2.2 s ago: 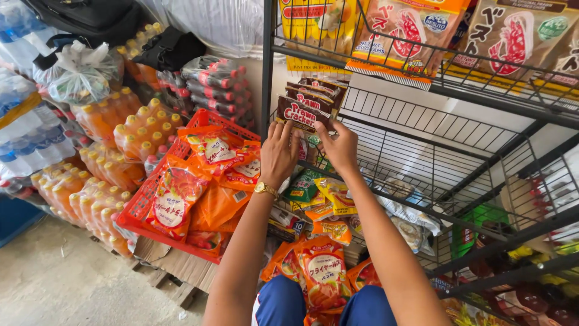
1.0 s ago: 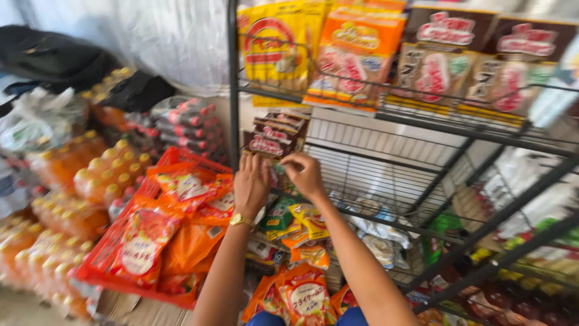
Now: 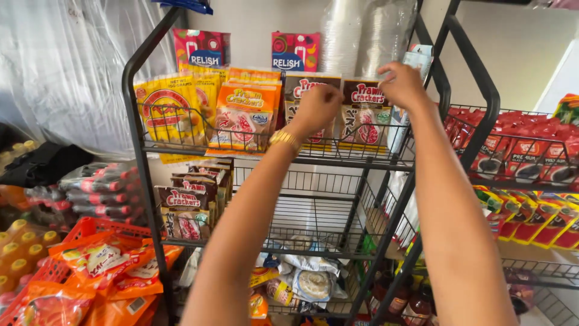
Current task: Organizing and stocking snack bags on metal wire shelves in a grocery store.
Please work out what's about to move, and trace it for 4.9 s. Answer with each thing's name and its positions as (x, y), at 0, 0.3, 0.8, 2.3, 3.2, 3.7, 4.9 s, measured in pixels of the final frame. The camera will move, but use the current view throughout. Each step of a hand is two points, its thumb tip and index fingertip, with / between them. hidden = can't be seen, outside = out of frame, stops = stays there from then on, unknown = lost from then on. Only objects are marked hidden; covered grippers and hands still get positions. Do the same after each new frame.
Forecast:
brown prawn crackers bag: (365, 114) (368, 111) (370, 95) (386, 105) (258, 178) stops
left hand: (338, 97)/(340, 99) (352, 120)/(347, 117) (360, 121)/(341, 103) (325, 106)/(333, 76) (241, 193)/(241, 187) (243, 202)/(244, 182) (245, 210)/(245, 191)
right hand: (381, 86)/(378, 74) (380, 88)/(380, 66) (379, 70)/(384, 65) (383, 90)/(385, 89) (266, 180)/(274, 181) (261, 181)/(267, 183) (269, 175)/(268, 181)

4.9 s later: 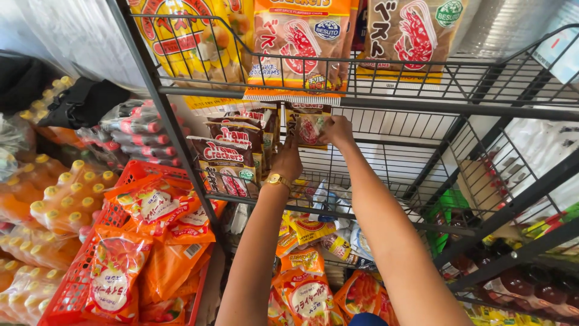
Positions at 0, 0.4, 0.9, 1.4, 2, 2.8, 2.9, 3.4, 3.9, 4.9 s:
brown prawn crackers bag: (309, 126) (307, 126) (306, 126) (308, 126) (335, 142) stops
brown prawn crackers bag: (412, 27) (412, 27) (412, 27) (412, 27) (412, 27) (416, 8) (410, 5) (388, 13) (390, 4) outside
left hand: (294, 161)/(294, 137) (300, 157)/(295, 139) (301, 158)/(295, 138) (296, 159)/(296, 139) (345, 157)/(349, 148) outside outside outside outside (423, 24)/outside
right hand: (324, 117)/(322, 125) (320, 129)/(323, 136) (320, 132)/(332, 135) (322, 135)/(330, 136) (364, 147)/(361, 143) outside outside (459, 21)/(453, 21) (455, 10)/(448, 21) outside

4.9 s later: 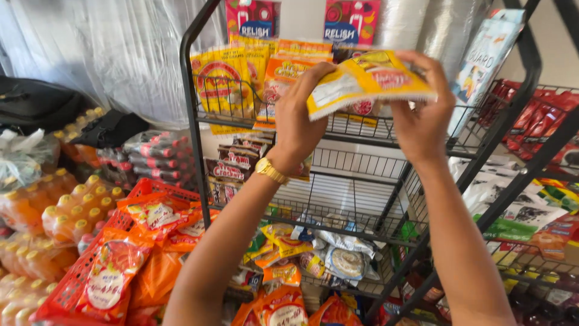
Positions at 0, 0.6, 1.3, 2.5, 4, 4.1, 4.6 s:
brown prawn crackers bag: (369, 83) (289, 179) (300, 159) (300, 163) (300, 161) stops
left hand: (333, 99)/(330, 67) (287, 187)/(277, 176) (285, 178)/(282, 158) (287, 192)/(292, 174) (288, 192)/(291, 176) (288, 193)/(291, 176) (307, 181)/(308, 178)
right hand: (390, 84)/(401, 54) (318, 189)/(304, 174) (307, 159)/(311, 163) (312, 170)/(314, 178) (314, 170)/(314, 156) (309, 171)/(313, 156) (310, 176)/(313, 172)

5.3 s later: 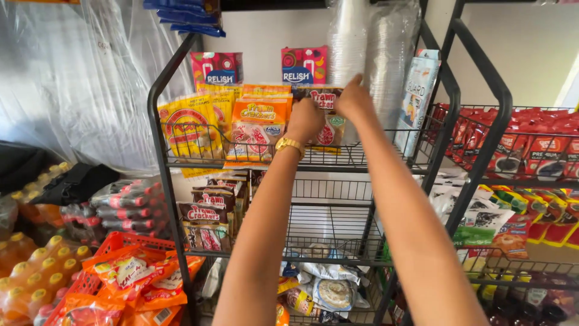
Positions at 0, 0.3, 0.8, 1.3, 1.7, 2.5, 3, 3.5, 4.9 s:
brown prawn crackers bag: (326, 118) (320, 117) (324, 110) (330, 90) (329, 88) (314, 88) (319, 105) (304, 96) (284, 217)
left hand: (317, 112)/(315, 111) (320, 128)/(302, 116) (316, 126)/(303, 119) (321, 107)/(319, 109) (308, 98)/(310, 109) (290, 96)/(298, 104) (299, 98)/(300, 103) (283, 97)/(287, 100) (264, 221)/(262, 217)
right hand: (334, 100)/(361, 74) (331, 101)/(350, 92) (340, 88)/(347, 89) (357, 69)/(359, 65) (360, 59)/(362, 60) (329, 82)/(337, 87) (327, 71)/(326, 76) (304, 118)/(309, 95) (285, 229)/(286, 213)

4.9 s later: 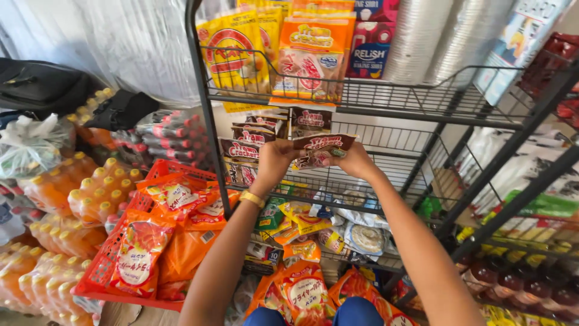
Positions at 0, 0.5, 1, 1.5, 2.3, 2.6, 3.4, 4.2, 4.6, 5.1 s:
brown prawn crackers bag: (322, 151) (315, 132) (313, 137) (318, 138) (315, 137) (314, 137) (314, 136) (313, 138) (311, 135) (307, 158)
left hand: (304, 153)/(301, 148) (302, 158)/(303, 146) (304, 170)/(299, 157) (308, 170)/(305, 153) (306, 176)/(307, 153) (306, 174)/(308, 153) (307, 178)/(308, 154) (305, 176)/(306, 155) (304, 167)/(305, 163) (306, 112)/(310, 100)
right hand: (323, 164)/(326, 147) (317, 148)/(323, 141) (318, 150)/(321, 146) (323, 152)/(329, 153) (321, 157)/(333, 163) (320, 157)/(333, 162) (320, 157)/(332, 162) (320, 159)/(330, 163) (326, 160)/(331, 162) (344, 82)/(342, 77)

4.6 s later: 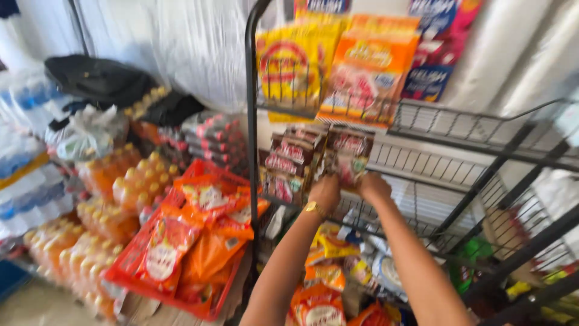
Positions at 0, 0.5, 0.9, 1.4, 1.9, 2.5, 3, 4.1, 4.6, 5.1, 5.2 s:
brown prawn crackers bag: (346, 156) (351, 188) (351, 188) (351, 188) (351, 188) hidden hidden hidden hidden hidden hidden
orange prawn crackers bag: (364, 80) (364, 80) (372, 79) (369, 76) (428, 32) (348, 171) (345, 161) stops
left hand: (333, 187)/(335, 184) (350, 135)/(358, 123) (349, 84)/(350, 87) (352, 90)/(348, 92) (368, 78)/(367, 28) (322, 194)/(328, 176) (329, 177)/(331, 160) (329, 192)/(331, 172) (328, 193)/(329, 186) stops
right hand: (358, 183)/(362, 185) (397, 108)/(395, 102) (382, 88)/(385, 91) (380, 87)/(386, 94) (443, 60)/(456, 67) (366, 182)/(372, 184) (357, 173)/(365, 175) (357, 175)/(365, 177) (351, 194)/(347, 191) stops

